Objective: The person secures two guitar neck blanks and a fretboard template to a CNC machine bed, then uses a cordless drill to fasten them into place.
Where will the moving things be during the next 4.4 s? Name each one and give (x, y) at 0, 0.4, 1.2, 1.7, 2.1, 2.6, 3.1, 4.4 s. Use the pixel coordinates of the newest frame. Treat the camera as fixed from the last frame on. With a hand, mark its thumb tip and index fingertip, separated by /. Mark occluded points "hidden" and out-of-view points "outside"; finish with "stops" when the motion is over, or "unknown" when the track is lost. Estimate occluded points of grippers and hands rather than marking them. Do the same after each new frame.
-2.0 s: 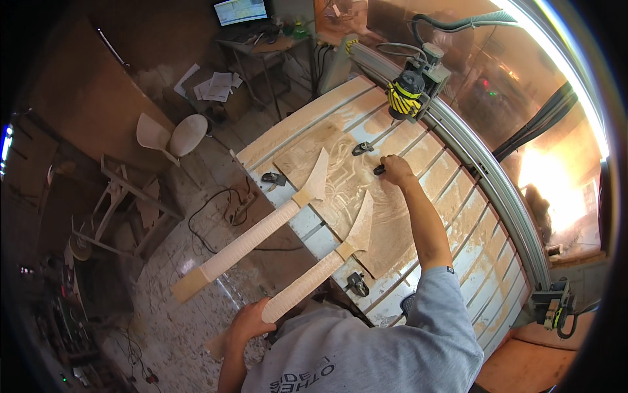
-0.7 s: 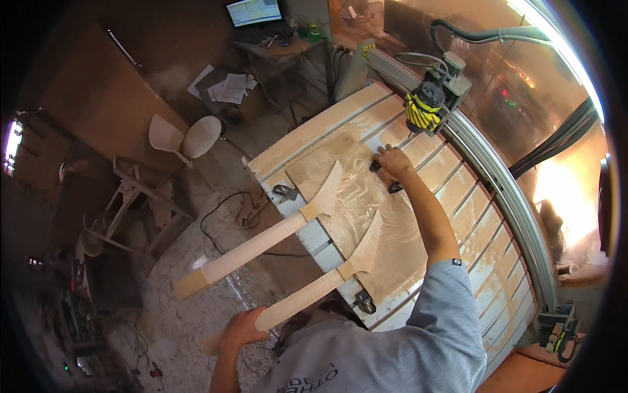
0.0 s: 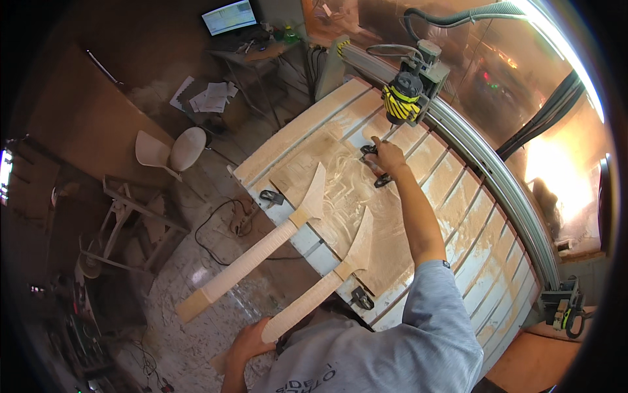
right hand: (370, 156)/(375, 145) (386, 189)/(385, 178) (386, 175)/(384, 172) (385, 186)/(381, 178) (386, 185)/(382, 178) (386, 171)/(386, 168) (385, 187)/(379, 177) (399, 187)/(407, 196)

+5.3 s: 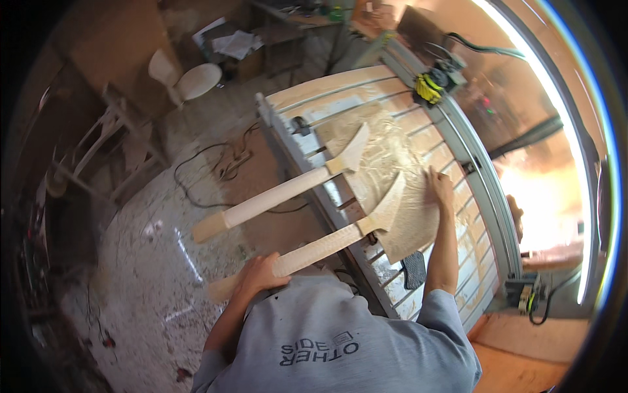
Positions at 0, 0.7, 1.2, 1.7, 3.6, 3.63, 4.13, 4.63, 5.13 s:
wooden board with two guitar necks attached: (380, 179) (374, 174) (384, 180) (402, 149) (395, 104) (405, 107) (392, 109) (383, 103) (392, 124)
black hold-down clamp: (300, 126) (300, 126) (300, 126) (300, 126) (288, 130) (289, 129) (347, 196) (425, 205) (425, 205)
black hold-down clamp: hidden hidden hidden (370, 232) (428, 181) stops
left hand: (288, 278)/(276, 263) (282, 273)/(271, 256) (272, 276)/(264, 257) (270, 269)/(269, 250) (292, 268)/(283, 244) (292, 267)/(283, 244) (275, 269)/(271, 252) (256, 262)/(257, 249) (233, 259)/(242, 242)
right hand: (430, 166)/(432, 179) (427, 173)/(428, 180) (475, 184)/(469, 182) (359, 240)/(371, 226) (285, 137)/(287, 130) (281, 141)/(283, 133) (353, 199)/(351, 196) (420, 162)/(430, 159) (451, 81)/(425, 73)

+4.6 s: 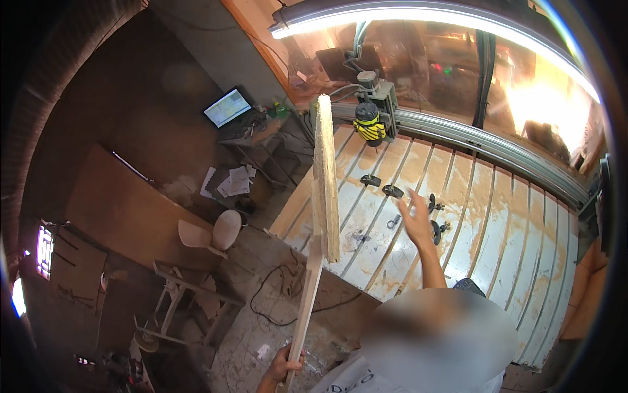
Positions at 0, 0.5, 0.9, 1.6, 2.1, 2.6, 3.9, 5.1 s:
wooden board with two guitar necks attached: (325, 192) (322, 219) (300, 248) (332, 237) (361, 239) (321, 247) (189, 345) (189, 345)
left hand: (299, 364)/(302, 353) (286, 367)/(294, 351) (262, 332)/(270, 333) (300, 304)/(305, 320) (305, 301)/(305, 308) (294, 314)/(288, 310) outside outside
right hand: (402, 203)/(413, 189) (347, 125)/(329, 138) (304, 152)/(332, 165) (353, 182)/(372, 190) (360, 186)/(369, 177) (389, 228)/(392, 214) (359, 381)/(366, 377) (306, 392)/(312, 391)

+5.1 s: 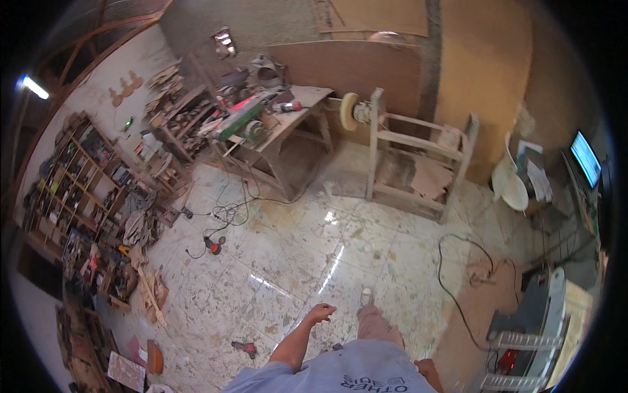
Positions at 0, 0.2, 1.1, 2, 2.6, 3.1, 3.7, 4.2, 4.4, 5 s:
left hand: (335, 308)/(331, 310) (323, 291)/(318, 294) (257, 255)/(258, 265) (210, 209)/(212, 215) (219, 125)/(220, 127) (241, 104)/(243, 105) (230, 136)/(233, 138) (213, 178)/(214, 176) (217, 174)/(216, 173) (244, 186)/(246, 186)
right hand: (412, 362)/(414, 366) (414, 332)/(416, 336) (356, 242)/(360, 246) (280, 172)/(282, 175) (260, 228)/(264, 232) (224, 233)/(224, 239) (215, 233)/(218, 239) (223, 201)/(224, 209) (220, 215)/(221, 223) (194, 259)/(193, 263)

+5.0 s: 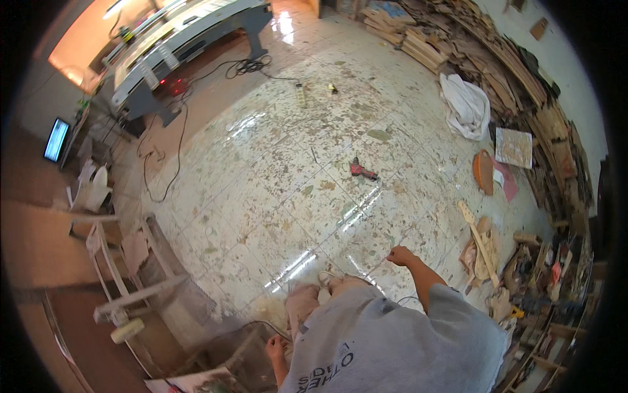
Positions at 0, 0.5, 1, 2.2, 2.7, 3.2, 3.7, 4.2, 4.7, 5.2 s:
red and black cordless drill: (361, 171) (361, 171) (361, 171) hidden (273, 43) (204, 19) (172, 19) (164, 27) stops
left hand: (278, 334)/(280, 335) (239, 249)/(239, 252) (279, 226)/(276, 236) (239, 146)/(239, 154) (201, 58)/(202, 61) (166, 54)/(166, 57) (159, 42)/(160, 39) stops
right hand: (386, 259)/(391, 258) (381, 234)/(385, 237) (366, 188)/(368, 178) (359, 122)/(364, 130) (266, 44)/(269, 44) (199, 18)/(201, 18) (167, 19)/(170, 19) (160, 27)/(163, 26) stops

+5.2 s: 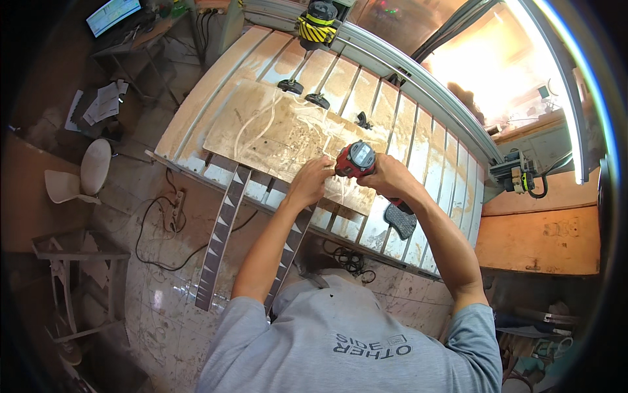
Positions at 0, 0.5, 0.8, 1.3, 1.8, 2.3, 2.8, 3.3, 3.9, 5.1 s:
red and black cordless drill: (360, 163) (363, 165) (359, 161) (360, 158) (361, 157) (362, 156) (362, 159) (351, 166) (348, 163) (345, 165)
left hand: (322, 178)/(334, 172) (323, 175)/(333, 171) (319, 171)/(330, 168) (324, 170)/(330, 169) (318, 168)/(331, 169) (319, 167)/(332, 169) (319, 165)/(332, 166) (320, 169)/(334, 166) (317, 171)/(333, 169) (322, 178)/(333, 168)
right hand: (363, 183)/(370, 176) (365, 185)/(371, 180) (364, 182)/(372, 179) (364, 179)/(371, 176) (365, 178)/(373, 175) (365, 179)/(372, 174) (366, 182)/(373, 173) (355, 188)/(361, 179) (355, 185)/(357, 176) (358, 186)/(363, 177)

